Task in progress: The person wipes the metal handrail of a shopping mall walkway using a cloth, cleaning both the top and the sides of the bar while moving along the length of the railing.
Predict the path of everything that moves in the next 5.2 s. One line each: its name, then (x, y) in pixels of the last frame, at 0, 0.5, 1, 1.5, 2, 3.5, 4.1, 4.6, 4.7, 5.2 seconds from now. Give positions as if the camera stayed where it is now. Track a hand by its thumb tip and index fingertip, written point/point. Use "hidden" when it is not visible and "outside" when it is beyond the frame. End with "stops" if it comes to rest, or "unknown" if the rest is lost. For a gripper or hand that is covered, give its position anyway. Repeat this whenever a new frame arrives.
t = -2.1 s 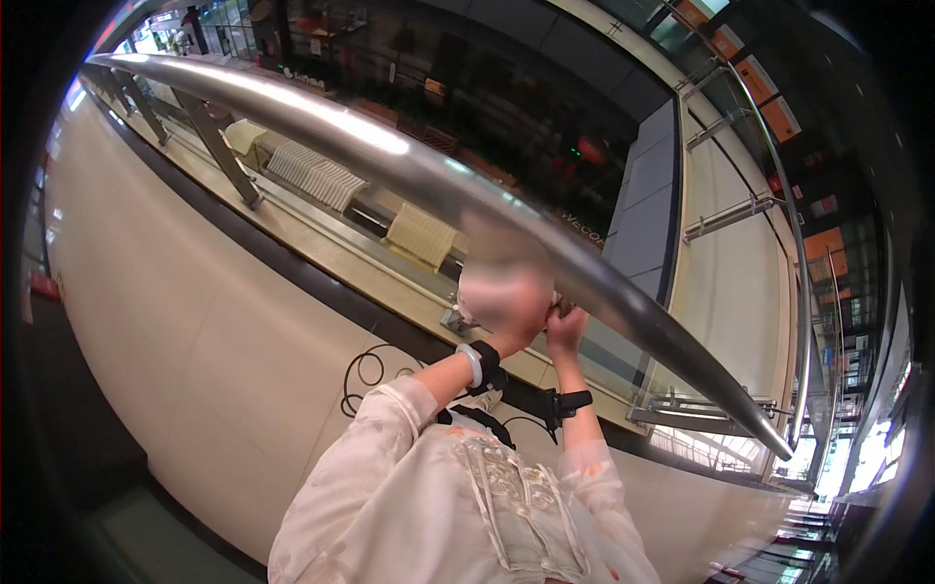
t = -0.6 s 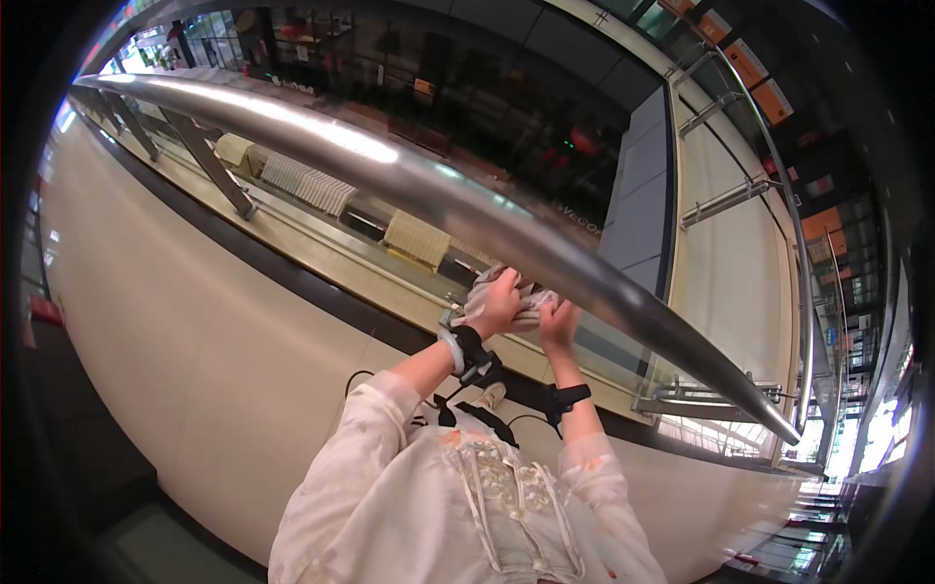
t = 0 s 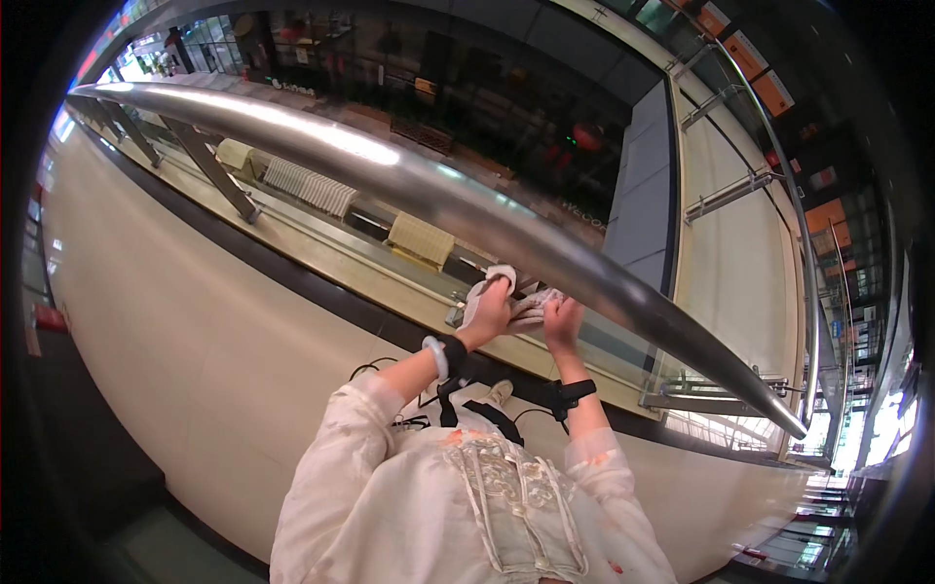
left hand: (513, 301)/(517, 280) (524, 298)/(520, 289) (528, 303)/(524, 274) (524, 307)/(527, 276) (519, 292)/(519, 282) (535, 266)/(532, 259) (518, 251)/(511, 256) (507, 251)/(500, 253) (520, 252)/(512, 255) (513, 258)/(505, 261)
right hand: (556, 299)/(560, 285) (553, 302)/(569, 276) (552, 303)/(566, 277) (552, 305)/(566, 281) (554, 300)/(562, 281) (537, 306)/(553, 287) (544, 310)/(548, 295) (544, 301)/(548, 295) (546, 321)/(548, 314) (542, 297)/(551, 296)

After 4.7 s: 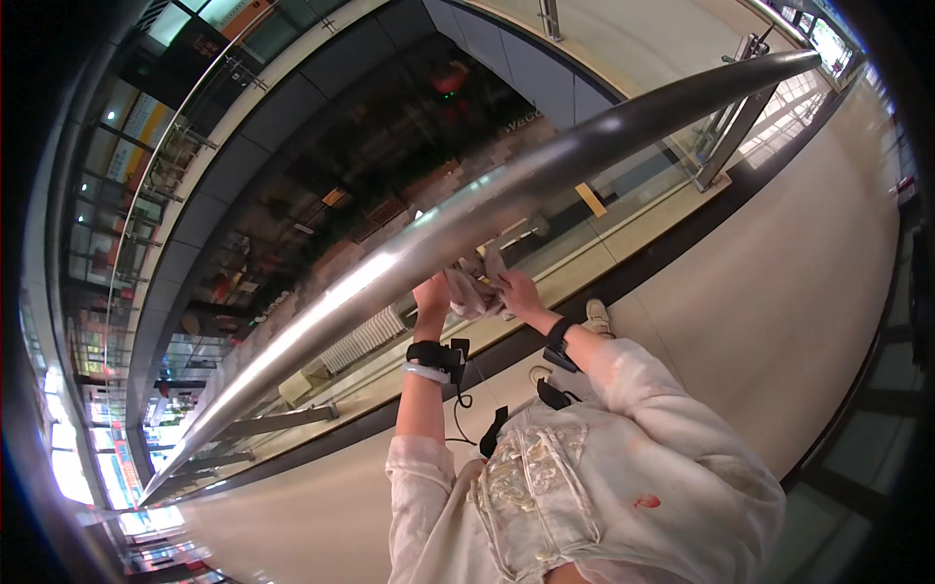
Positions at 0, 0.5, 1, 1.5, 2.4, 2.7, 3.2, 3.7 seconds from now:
right hand: (498, 272)/(495, 265) (461, 273)/(469, 261) (480, 278)/(466, 257) (463, 279)/(460, 252) (466, 264)/(468, 261) (475, 269)/(471, 259) (475, 272)/(472, 267) (483, 286)/(477, 259)

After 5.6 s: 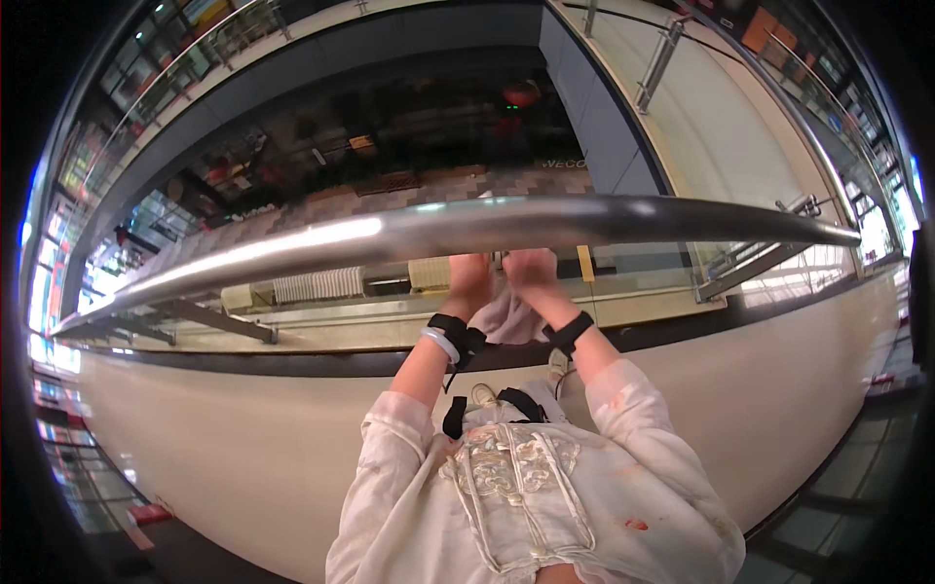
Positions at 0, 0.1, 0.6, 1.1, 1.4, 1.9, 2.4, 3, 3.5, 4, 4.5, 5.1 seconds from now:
pale pink cloth: (507, 317) (496, 301) (476, 299) (509, 298) (516, 299) (511, 300) (487, 293) (248, 372) (206, 411) (153, 359) (161, 327) (151, 342)
left hand: (486, 250)/(487, 242) (478, 257)/(482, 248) (411, 249)/(421, 243) (476, 271)/(477, 261) (472, 242)/(478, 235) (475, 249)/(472, 246) (453, 265)/(464, 258) (202, 398)/(204, 383) (163, 425)/(162, 412) (125, 356)/(125, 345) (142, 306)/(142, 306) (149, 311)/(151, 306)
right hand: (509, 261)/(508, 237) (499, 251)/(500, 243) (508, 251)/(510, 243) (509, 255)/(512, 247) (513, 253)/(515, 244) (513, 257)/(510, 241) (517, 305)/(500, 262) (271, 329)/(256, 293) (198, 352)/(187, 325) (163, 332)/(158, 306) (174, 323)/(175, 306) (143, 323)/(145, 303)

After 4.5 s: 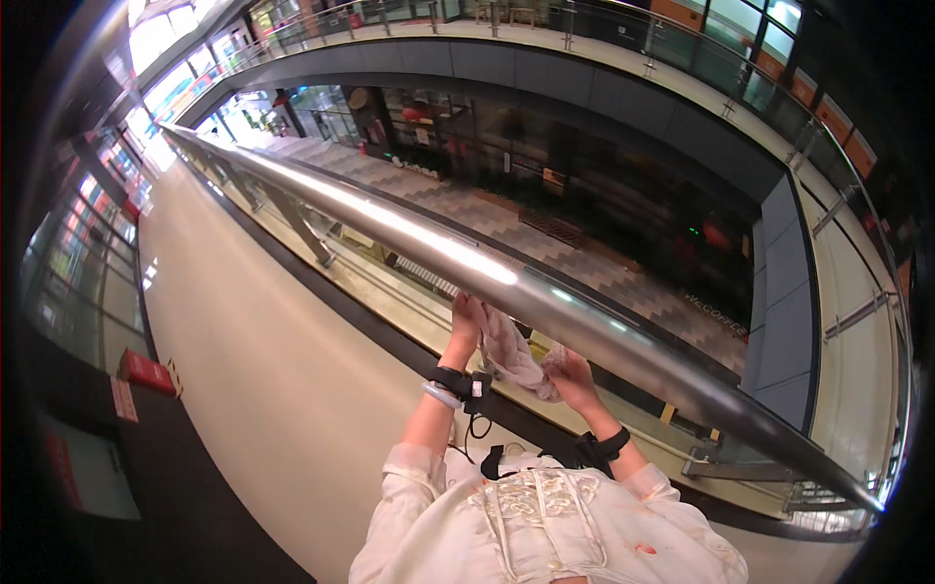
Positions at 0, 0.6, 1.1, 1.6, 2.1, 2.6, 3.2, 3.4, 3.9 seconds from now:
pale pink cloth: (513, 355) (463, 352) (467, 351) (451, 366) (486, 341) (502, 344) stops
left hand: (477, 294)/(481, 295) (476, 303)/(484, 299) (483, 298)/(493, 300) (437, 286)/(451, 274) (496, 301)/(502, 293) (486, 294)/(496, 296) (494, 304)/(499, 291) (502, 315)/(511, 305) (504, 308)/(511, 300)
right hand: (548, 371)/(552, 345) (470, 321)/(487, 295) (480, 306)/(494, 292) (489, 321)/(512, 293) (511, 332)/(528, 310) (527, 333)/(531, 327) (538, 335)/(544, 319) (515, 346)/(520, 327) (515, 328)/(518, 323)

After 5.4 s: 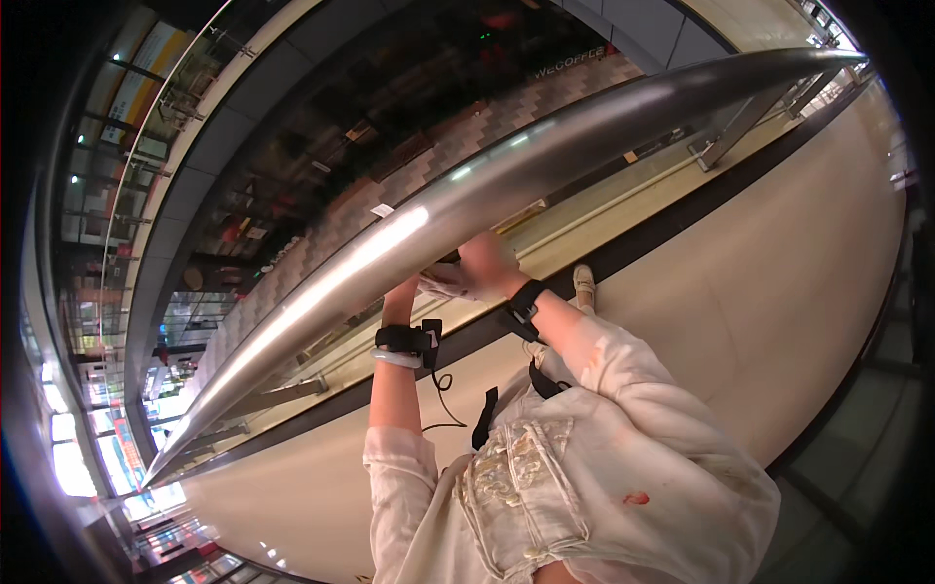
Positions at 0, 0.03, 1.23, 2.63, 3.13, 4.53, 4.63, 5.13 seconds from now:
pale pink cloth: (446, 280) (444, 280) (448, 293) (518, 270) (521, 276) (486, 294) (471, 298) (467, 299)
left hand: (412, 249)/(408, 241) (412, 248)/(409, 239) (431, 256)/(427, 249) (433, 262)/(442, 260) (445, 272)/(442, 266) (440, 246)/(412, 225) (430, 248)/(404, 226) (422, 247)/(403, 228)
right hand: (441, 263)/(444, 241) (438, 259)/(441, 235) (439, 274)/(444, 273) (522, 241)/(510, 206) (530, 235)/(518, 203) (455, 275)/(460, 289) (446, 270)/(446, 284) (439, 267)/(437, 284)

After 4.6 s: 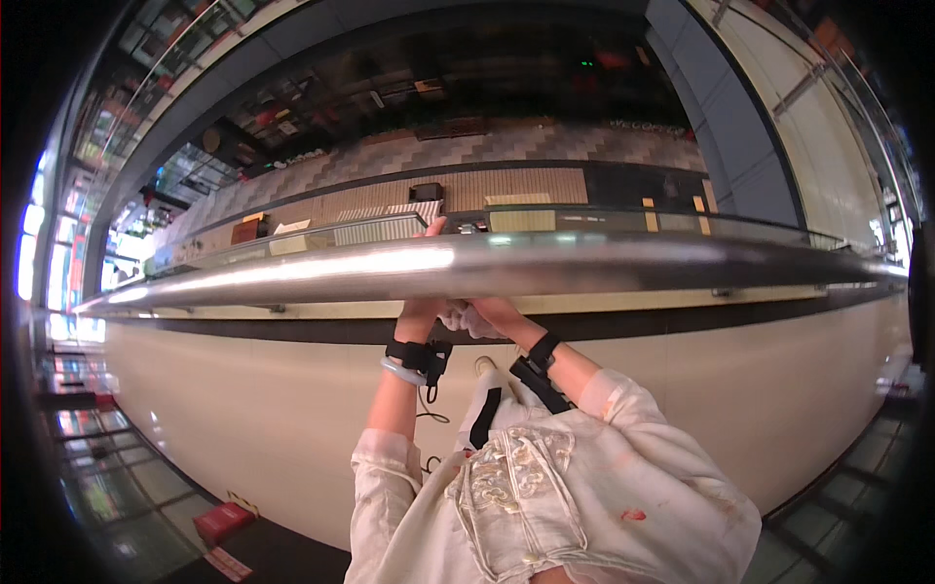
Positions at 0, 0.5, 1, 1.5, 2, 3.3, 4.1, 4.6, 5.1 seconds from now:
pale pink cloth: (467, 318) (462, 314) (463, 323) (472, 314) (432, 341) (225, 352) (178, 309) (185, 295) (194, 299)
left hand: (456, 257)/(444, 224) (449, 252)/(441, 225) (438, 250)/(439, 227) (444, 246)/(450, 227) (342, 323)/(350, 310) (212, 370)/(209, 361) (142, 314)/(142, 308) (162, 277)/(158, 268) (178, 286)/(180, 279)
right hand: (459, 282)/(452, 294) (450, 270)/(440, 284) (448, 273)/(439, 286) (452, 290)/(454, 285) (473, 294)/(459, 274) (217, 284)/(213, 273) (228, 280)/(227, 274) (203, 277)/(205, 270) (200, 282)/(205, 276)

